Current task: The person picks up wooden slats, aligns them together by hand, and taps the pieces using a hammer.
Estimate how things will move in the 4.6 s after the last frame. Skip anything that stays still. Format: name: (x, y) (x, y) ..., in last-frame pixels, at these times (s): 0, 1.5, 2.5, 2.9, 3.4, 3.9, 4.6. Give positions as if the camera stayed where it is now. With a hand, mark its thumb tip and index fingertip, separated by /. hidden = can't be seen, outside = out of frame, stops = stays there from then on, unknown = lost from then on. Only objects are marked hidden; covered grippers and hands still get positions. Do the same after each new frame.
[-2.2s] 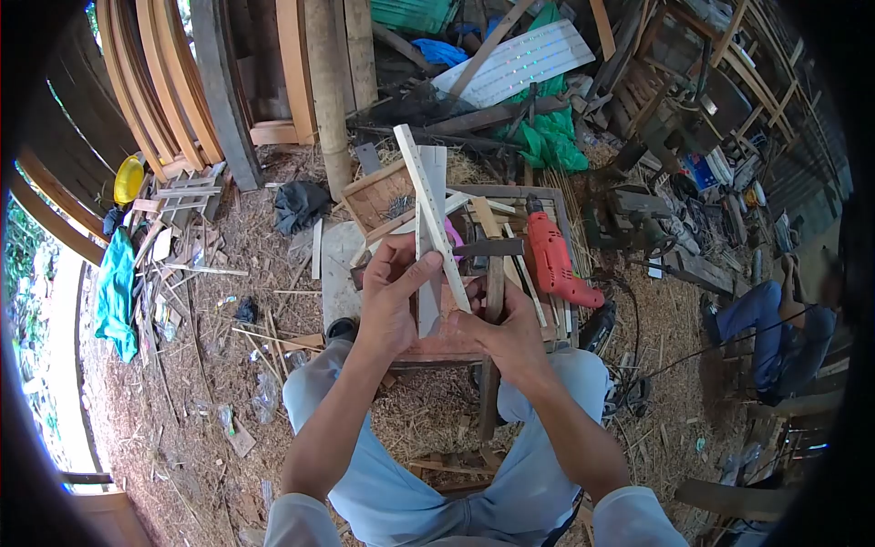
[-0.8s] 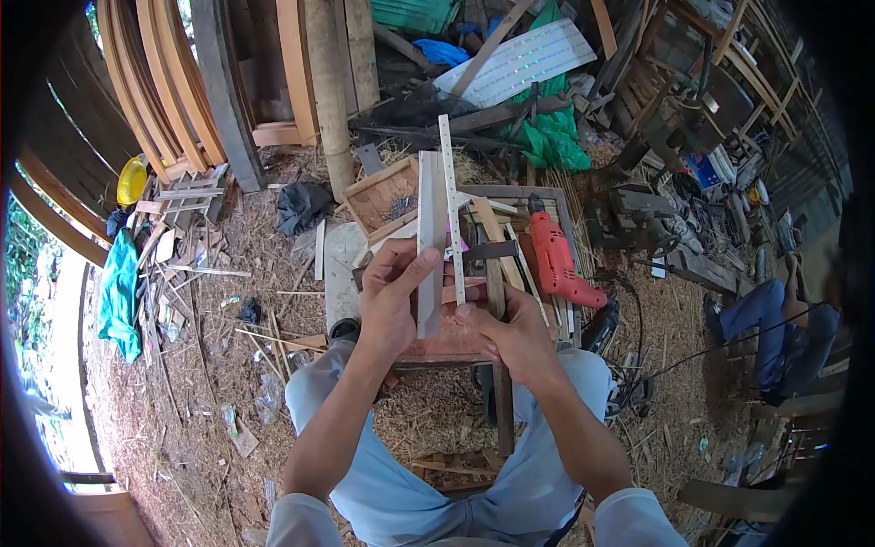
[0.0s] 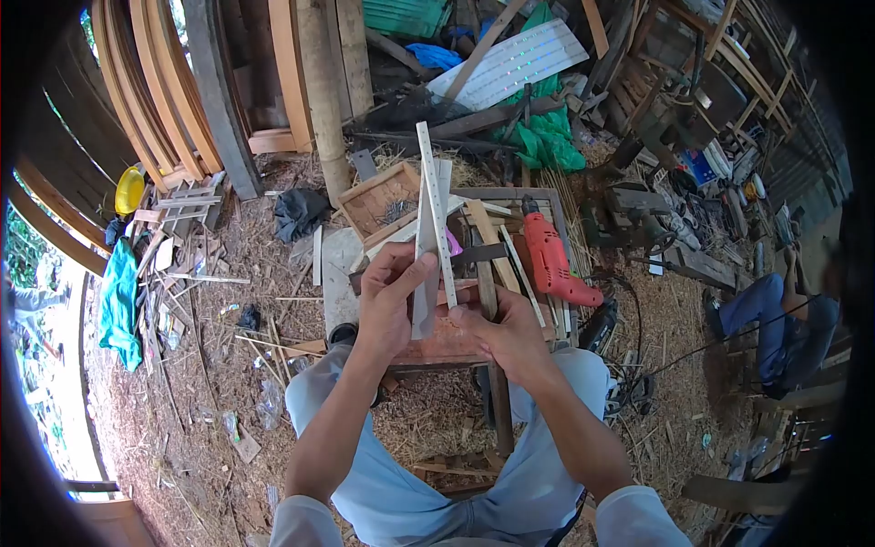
flat pale wooden slat: (429, 246) (422, 258) (430, 259) (445, 268) (447, 271) (456, 266) (461, 264)
pale wooden slat with small holes: (439, 216) (427, 232) (446, 260) (463, 251) (467, 256) (477, 259) (470, 275)
hammer with wooden handle: (489, 312) (511, 308) (504, 312) (507, 301) stops
left hand: (427, 255)/(426, 250) (419, 254)/(418, 250) (433, 268)/(427, 261) (441, 285)/(438, 265) (446, 285)/(441, 266) (451, 287)/(448, 272) (453, 281)/(451, 276)
right hand: (455, 309)/(452, 292) (481, 286)/(484, 284) (472, 292)/(471, 290) (467, 281)/(473, 275) (464, 282)/(471, 270) (467, 284)/(467, 269) (466, 287)/(474, 272)

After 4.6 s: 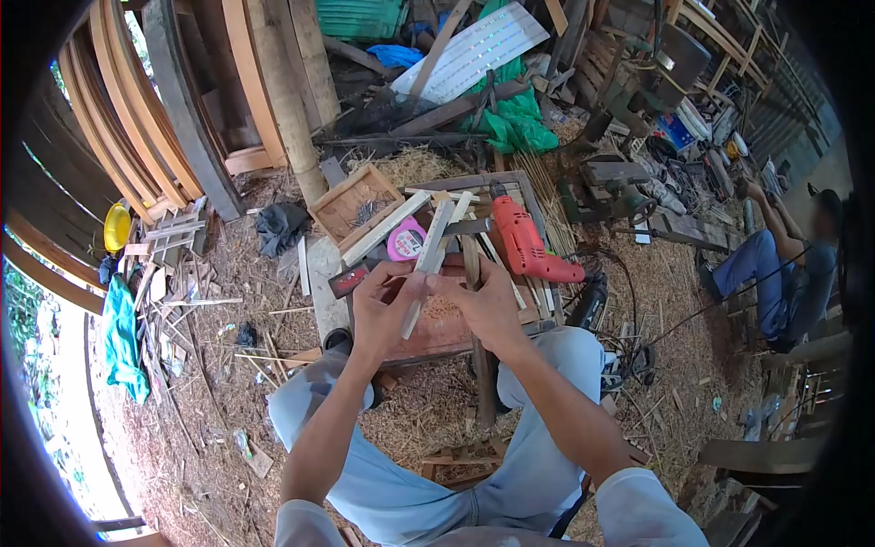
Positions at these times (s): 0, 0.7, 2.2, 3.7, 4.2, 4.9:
flat pale wooden slat: (425, 256) (408, 258) (390, 294) (426, 276) (433, 276) (418, 272)
pale wooden slat with small holes: (433, 265) (447, 264) (421, 310) (435, 290) (436, 289) (428, 293)
hammer with wooden handle: (474, 287) (478, 290) (484, 277) (503, 257) stops
left hand: (419, 274)/(417, 269) (406, 265)/(404, 260) (392, 274)/(393, 273) (420, 289)/(415, 276) (426, 290)/(422, 277) (419, 285)/(411, 272)
right hand: (431, 278)/(439, 262) (453, 267)/(451, 270) (481, 260)/(485, 231) (465, 286)/(463, 267) (471, 266)/(471, 251) (472, 256)/(472, 248)

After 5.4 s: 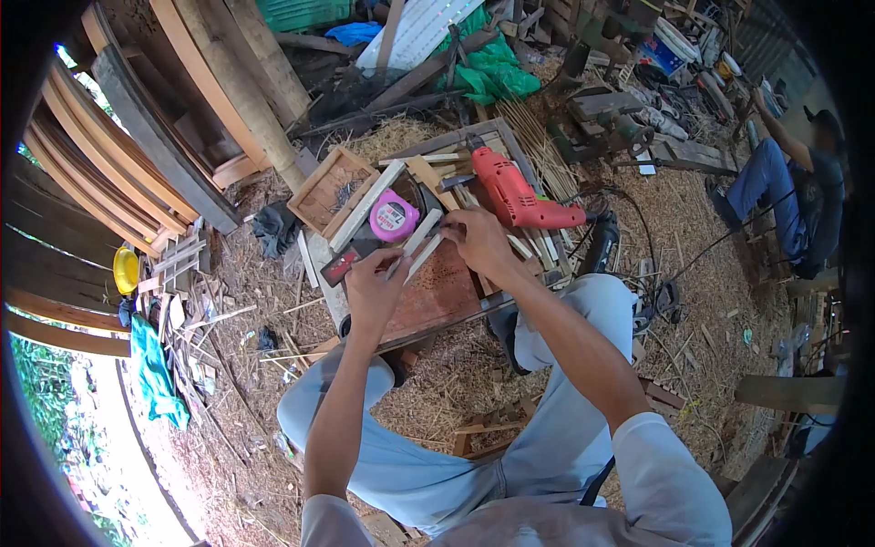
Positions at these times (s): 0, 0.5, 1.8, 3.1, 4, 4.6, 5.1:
flat pale wooden slat: (412, 245) (398, 245) (397, 262) (396, 247) (403, 253) stops
left hand: (405, 258)/(396, 248) (394, 252)/(390, 244) (392, 250)/(399, 253) (394, 263)/(389, 253) (400, 274)/(397, 265) stops
right hand: (448, 228)/(447, 218) (448, 229)/(448, 222) (433, 208)/(435, 213) (445, 228)/(442, 218) (455, 224)/(448, 217) (452, 227)/(447, 220) (446, 227)/(443, 220)

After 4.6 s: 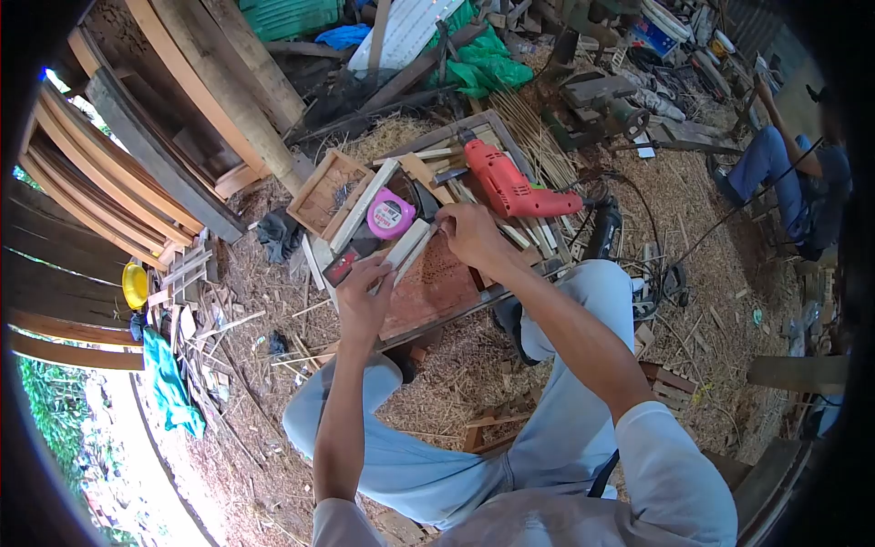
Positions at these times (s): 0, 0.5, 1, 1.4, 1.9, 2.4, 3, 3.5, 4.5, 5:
right hand: (446, 221)/(442, 214) (440, 221)/(437, 215) (440, 224)/(436, 218) (442, 219)/(436, 217) (438, 225)/(437, 218) (438, 225)/(437, 217) (442, 219)/(437, 216) (448, 223)/(439, 222) (427, 231)/(438, 225) (435, 230)/(439, 223)

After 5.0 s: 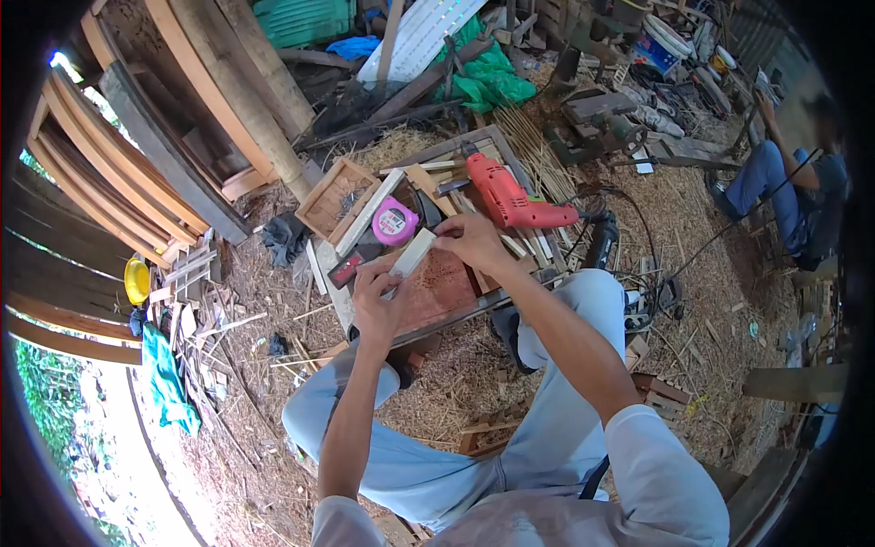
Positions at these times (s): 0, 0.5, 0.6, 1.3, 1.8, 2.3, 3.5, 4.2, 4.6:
hammer with wooden handle: (468, 212) (468, 212) (468, 212) (468, 212) (468, 212) (466, 223) (436, 299) stops
right hand: (436, 237)/(440, 231) (435, 246)/(439, 234) (435, 244)/(439, 232) (431, 234)/(437, 229) (428, 232)/(435, 230) (465, 228)/(470, 209) (426, 292)/(430, 275) stops

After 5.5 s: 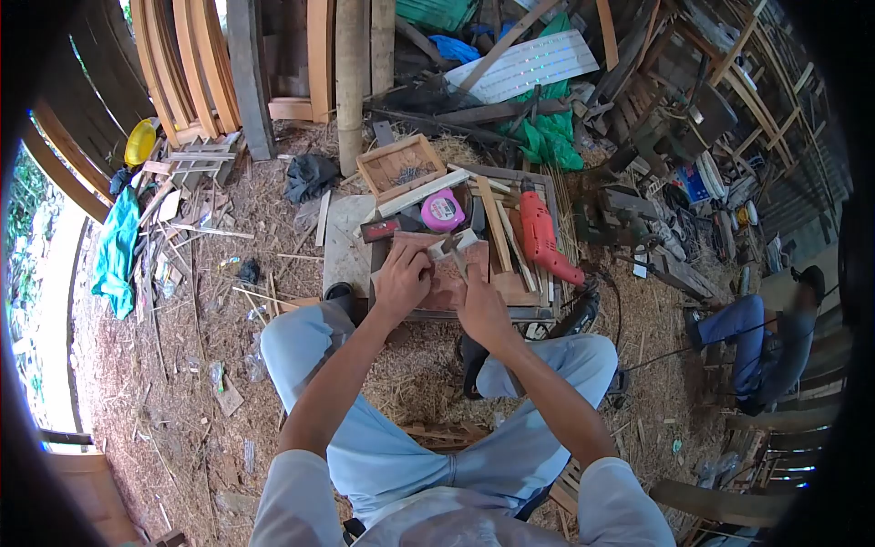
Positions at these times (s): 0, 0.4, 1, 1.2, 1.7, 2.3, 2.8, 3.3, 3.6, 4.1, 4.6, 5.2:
flat pale wooden slat: (440, 249) (446, 234) (462, 223) (463, 223) (466, 221) (465, 216) (474, 205) (469, 218) stops
pale wooden slat with small holes: (444, 254) (451, 240) (468, 227) (471, 227) (476, 225) (474, 219) (485, 213) (480, 220) (477, 222) (484, 222) (482, 225) (479, 227)
hammer with wooden handle: (470, 287) (504, 256) (510, 238) (510, 235) (504, 234) (497, 230) (503, 231) (507, 233) stops
left hand: (423, 266)/(425, 257) (435, 251)/(428, 238) (459, 235)/(452, 219) (463, 237)/(454, 218) (466, 241)/(458, 221) (461, 236)/(455, 217) (466, 241)/(459, 213) (469, 243)/(462, 207) (466, 242)/(461, 211) (471, 247)/(468, 211) (468, 246)/(466, 219) (469, 247)/(466, 218)
right hand: (461, 282)/(470, 271) (490, 241)/(497, 241) (479, 236)/(485, 228) (476, 238)/(487, 223) (478, 232)/(479, 225) (479, 224)/(471, 228) (482, 222)/(474, 222) (488, 219)/(482, 220) (484, 219)/(481, 224) (492, 214)/(480, 225) stops

